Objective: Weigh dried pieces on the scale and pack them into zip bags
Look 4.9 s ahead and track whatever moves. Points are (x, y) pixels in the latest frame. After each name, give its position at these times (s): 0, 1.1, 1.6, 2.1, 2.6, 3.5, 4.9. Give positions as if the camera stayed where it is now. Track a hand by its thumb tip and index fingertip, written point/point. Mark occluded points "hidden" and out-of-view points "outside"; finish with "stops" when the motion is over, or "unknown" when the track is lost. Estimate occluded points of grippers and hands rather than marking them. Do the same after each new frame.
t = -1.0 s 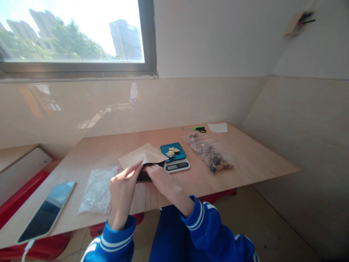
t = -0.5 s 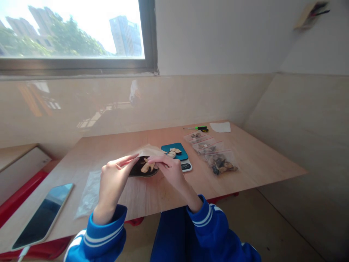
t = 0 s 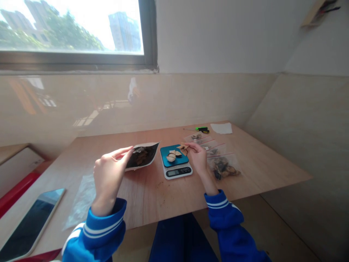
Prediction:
brown kraft paper pouch: (142, 156) (143, 156) (142, 158) (140, 161) (136, 161) stops
bunch of pale and dark dried slices: (184, 149) (178, 154) (175, 156) stops
left hand: (133, 149)/(132, 150) (134, 153)/(132, 152) (133, 155)/(132, 154) (137, 174)/(137, 168) (134, 170)/(133, 166) (124, 167)/(123, 165) (131, 171)/(129, 167)
right hand: (187, 147)/(184, 145) (184, 156)/(177, 151) (179, 157)/(170, 156) unknown

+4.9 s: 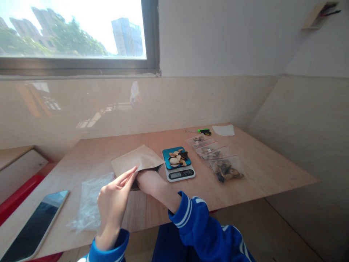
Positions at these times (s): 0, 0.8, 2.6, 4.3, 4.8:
clear zip bag with red seal: hidden hidden (159, 179) (158, 187) (158, 187)
left hand: (135, 173)/(132, 169) (104, 192)/(105, 189) (149, 183)/(147, 177) (147, 186)/(143, 188) (146, 186)/(141, 187)
right hand: (135, 177)/(126, 177) (165, 205)/(155, 205) (186, 159)/(181, 153) (171, 163)/(167, 152) (176, 160)/(171, 154)

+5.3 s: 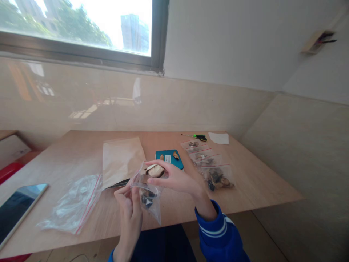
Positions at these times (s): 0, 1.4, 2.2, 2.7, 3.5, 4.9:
clear zip bag with red seal: hidden (140, 191) (138, 192) (152, 197) (158, 217) (171, 215)
bunch of pale and dark dried slices: (155, 171) (140, 193) (138, 192) (152, 200) (153, 221) (168, 218)
right hand: (147, 182)/(143, 166) (175, 158)/(175, 154) (162, 179)/(161, 168) (170, 191)/(166, 179) (193, 198)/(179, 198) (205, 196)/(192, 192)

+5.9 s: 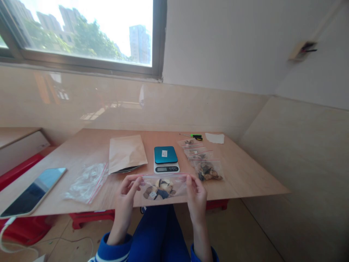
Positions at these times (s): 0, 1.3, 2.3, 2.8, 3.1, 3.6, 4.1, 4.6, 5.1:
left hand: (140, 179)/(141, 178) (142, 178)/(141, 178) (144, 179)/(144, 183) (148, 179)/(148, 184) (145, 180)/(145, 180) (144, 181)/(144, 182) (147, 181)/(146, 181) (149, 181)/(148, 181) (148, 182)/(149, 183)
right hand: (188, 176)/(182, 177) (181, 177)/(180, 177) (178, 178)/(177, 179) (181, 178)/(178, 180) (179, 178)/(175, 177) (180, 177)/(177, 179) (171, 179)/(170, 174) (171, 179)/(170, 179) (172, 180)/(172, 181)

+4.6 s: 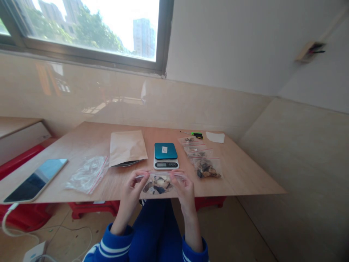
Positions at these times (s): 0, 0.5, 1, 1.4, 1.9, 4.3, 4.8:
clear zip bag with red seal: (159, 184) (159, 184) (159, 187) (159, 187) (157, 187) (175, 191) (204, 176)
bunch of pale and dark dried slices: (158, 184) (158, 186) (159, 188) (159, 188) (156, 189) (174, 195) (202, 180)
left hand: (149, 174)/(148, 175) (148, 175)/(148, 177) (152, 179)/(152, 178) (153, 179)/(153, 180) (152, 179)/(152, 180) (133, 168)/(152, 179) (121, 168)/(132, 176)
right hand: (171, 174)/(170, 174) (172, 175)/(171, 176) (167, 179)/(166, 181) (168, 178)/(167, 181) (166, 177)/(165, 180) (198, 174)/(188, 174) (219, 170)/(231, 167)

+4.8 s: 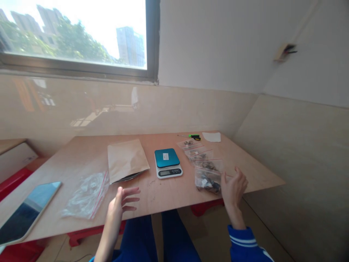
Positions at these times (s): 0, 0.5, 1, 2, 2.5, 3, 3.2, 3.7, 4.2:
brown kraft paper pouch: (127, 160) (127, 160) (128, 158) (134, 166) (136, 166) (136, 163) (139, 161) (134, 158) (134, 155)
bunch of pale and dark dried slices: (208, 183) (210, 181) (208, 179) (207, 174) stops
handful of dark brown dried slices: hidden hidden hidden hidden hidden hidden (138, 173) (156, 148) (166, 156)
left hand: (125, 185)/(137, 190) (128, 188)/(134, 191) (131, 177)/(130, 165) (128, 161)/(129, 156) (140, 176)/(143, 168) (135, 168)/(135, 162) (135, 163)/(135, 158) (132, 149)/(132, 149) (131, 147)/(130, 147)
right hand: (224, 171)/(234, 166) (218, 170)/(226, 165) (202, 177)/(209, 166) (132, 182)/(134, 187) unknown

